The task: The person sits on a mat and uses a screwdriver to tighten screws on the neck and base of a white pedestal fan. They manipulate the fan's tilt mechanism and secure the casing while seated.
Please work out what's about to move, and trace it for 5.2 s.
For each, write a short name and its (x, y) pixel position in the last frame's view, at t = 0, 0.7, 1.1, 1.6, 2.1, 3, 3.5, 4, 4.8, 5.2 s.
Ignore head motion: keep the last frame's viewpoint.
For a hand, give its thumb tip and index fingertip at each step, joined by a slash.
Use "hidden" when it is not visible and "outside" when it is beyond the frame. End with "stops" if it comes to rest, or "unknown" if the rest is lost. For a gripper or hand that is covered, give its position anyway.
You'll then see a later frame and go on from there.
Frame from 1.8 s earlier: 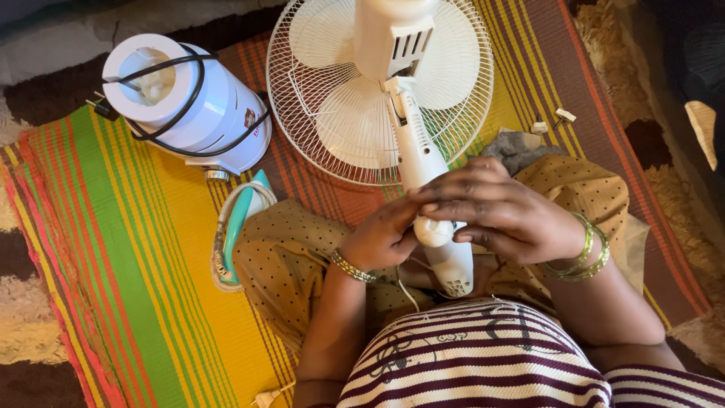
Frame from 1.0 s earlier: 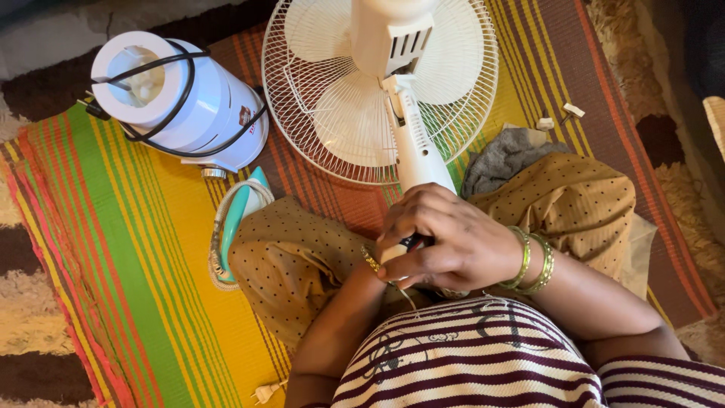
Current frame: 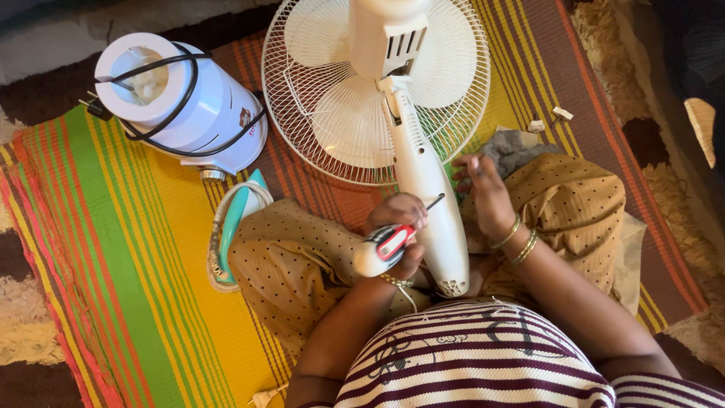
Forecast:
screwdriver with red, white and black handle: (394, 239) (368, 221) (410, 232) (433, 240) (420, 229) (437, 213) (432, 220) (435, 219) (432, 227) (435, 218)
white pedestal fan: (394, 90) (398, 81) (412, 76) (423, 80) (435, 85) (463, 79) (459, 81) (453, 82) stops
left hand: (421, 246)/(411, 220) (384, 228)/(376, 207) (441, 216)/(420, 213) (467, 218)/(448, 217) (463, 228)/(452, 206) (470, 234)/(415, 203) (462, 243)/(415, 213) (460, 249)/(448, 205) (455, 261)/(417, 232) (426, 229)/(376, 244)
right hand: (474, 158)/(459, 163) (467, 170)/(445, 161) (470, 169)/(444, 159) (465, 175)/(444, 162) (435, 212)/(430, 206) (445, 203)/(440, 195) (443, 210)/(439, 197) (441, 204)/(436, 199) (437, 208)/(434, 205) (469, 188)/(460, 151)

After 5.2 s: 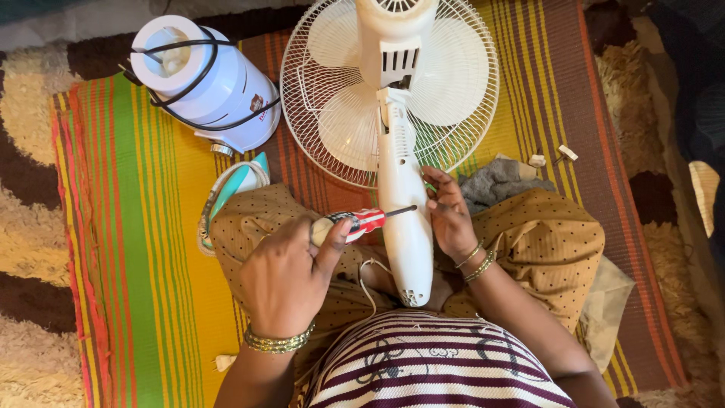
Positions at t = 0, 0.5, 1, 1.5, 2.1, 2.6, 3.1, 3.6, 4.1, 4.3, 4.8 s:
screwdriver with red, white and black handle: (362, 221) (378, 232) (386, 234) (372, 224) (360, 226) (373, 217) (376, 229) (378, 212) (375, 225) (379, 231) (365, 215)
white pedestal fan: (393, 101) (397, 100) (398, 99) (396, 101) (397, 99) (395, 99) (396, 99) (398, 103) (404, 115) (405, 118) (400, 113)
left hand: (346, 227)/(308, 235) (381, 258)/(338, 232) (368, 268)/(361, 217) (366, 238)/(326, 224) (345, 243)/(313, 227) (349, 243)/(343, 203) (370, 252)/(352, 218) (388, 250)/(383, 220) (382, 282)/(370, 270) (380, 284)/(362, 260) (354, 282)/(346, 246)
right hand: (428, 206)/(429, 170) (439, 186)/(427, 168) (447, 182)/(424, 165) (445, 183)/(423, 166) (446, 187)/(424, 168) (444, 188)/(423, 168) (434, 189)/(425, 168) (437, 201)/(422, 193) (444, 208)/(427, 202) (444, 211)/(428, 206) (438, 211)/(431, 198)

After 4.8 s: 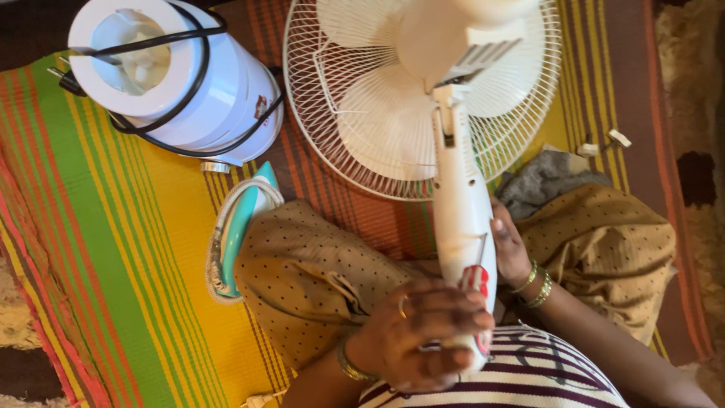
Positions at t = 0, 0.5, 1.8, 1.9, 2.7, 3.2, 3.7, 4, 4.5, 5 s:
screwdriver with red, white and black handle: (473, 289) (459, 354) (446, 313) (443, 301) (456, 309) (472, 325) (451, 337) (457, 334) (470, 350) (468, 348)
white pedestal fan: (450, 97) (484, 140) (446, 102) (448, 102) (481, 119) (518, 150) (533, 155) (535, 157) (558, 154) (588, 174)
left hand: (467, 379)/(476, 359) (447, 349)/(409, 247) (439, 233)/(439, 193) (439, 232)/(443, 196) (446, 234)/(434, 220) (477, 241)/(474, 244) (411, 337)/(390, 323) (410, 277)/(413, 297) (434, 289)/(419, 300) (434, 308)/(430, 319)
right hand: (496, 221)/(477, 197) outside/(438, 384) outside (486, 400)/(471, 404) (451, 383)/(470, 394) (457, 338)/(463, 331) (451, 405)/(436, 383) (421, 367)/(460, 375) (523, 381)/(479, 390) (426, 391)/(425, 369)

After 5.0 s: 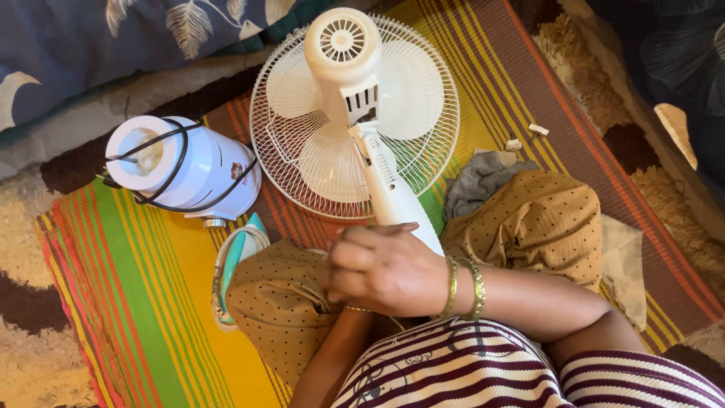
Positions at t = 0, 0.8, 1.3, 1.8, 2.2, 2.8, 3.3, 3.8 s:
screwdriver with red, white and black handle: (362, 270) (363, 270) (359, 279) (355, 269) (417, 225) (447, 175) (394, 181) (374, 186)
left hand: (336, 249)/(337, 259) (355, 240)/(349, 249) (363, 257)/(337, 258) (333, 287)/(322, 244) (426, 243)/(409, 208) (408, 223)/(360, 199) (410, 222)/(390, 206) (415, 224)/(395, 204)
right hand: (334, 300)/(328, 283) (342, 295)/(345, 275) (375, 300)/(335, 309) (351, 296)/(334, 253) (415, 259)/(418, 199) (456, 182)/(487, 134) (398, 206)/(418, 149) (370, 205)/(374, 159)

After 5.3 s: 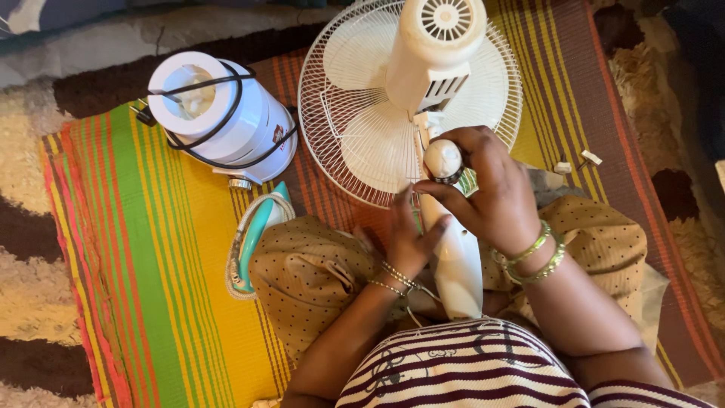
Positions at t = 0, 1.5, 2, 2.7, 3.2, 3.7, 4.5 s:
screwdriver with red, white and black handle: (444, 170) (395, 218) (392, 224) (409, 210) (408, 218) (415, 207) (412, 204)
left hand: (447, 216)/(418, 183) (380, 210)/(389, 214) (346, 205)/(374, 202) (358, 206)/(383, 186) (366, 225)/(390, 211) (404, 231)/(393, 182) (401, 233)/(421, 188)
right hand: (421, 190)/(450, 140) (398, 219)/(396, 197) (410, 229)/(404, 205) (410, 218)/(411, 190) (417, 223)/(410, 198) (439, 217)/(420, 190) (420, 219)/(416, 192)

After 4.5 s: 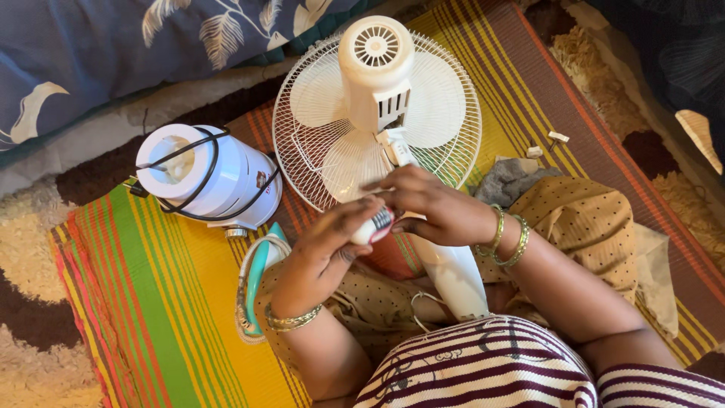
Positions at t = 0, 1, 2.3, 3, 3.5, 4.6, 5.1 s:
screwdriver with red, white and black handle: (381, 221) (376, 219) (355, 225) (398, 204) (384, 214) (372, 209) (359, 201)
left hand: (374, 249)/(380, 204) (371, 249)/(401, 224) (287, 227)/(322, 229) (393, 213)/(404, 210) (332, 234)/(346, 216) (324, 244)/(360, 251) (313, 255)/(350, 259)
right hand: (395, 233)/(384, 209) (391, 228)/(385, 200) (424, 179)/(419, 169) (429, 175)/(419, 173) (422, 195)/(415, 182) (418, 209)/(425, 172) (420, 215)/(422, 184)

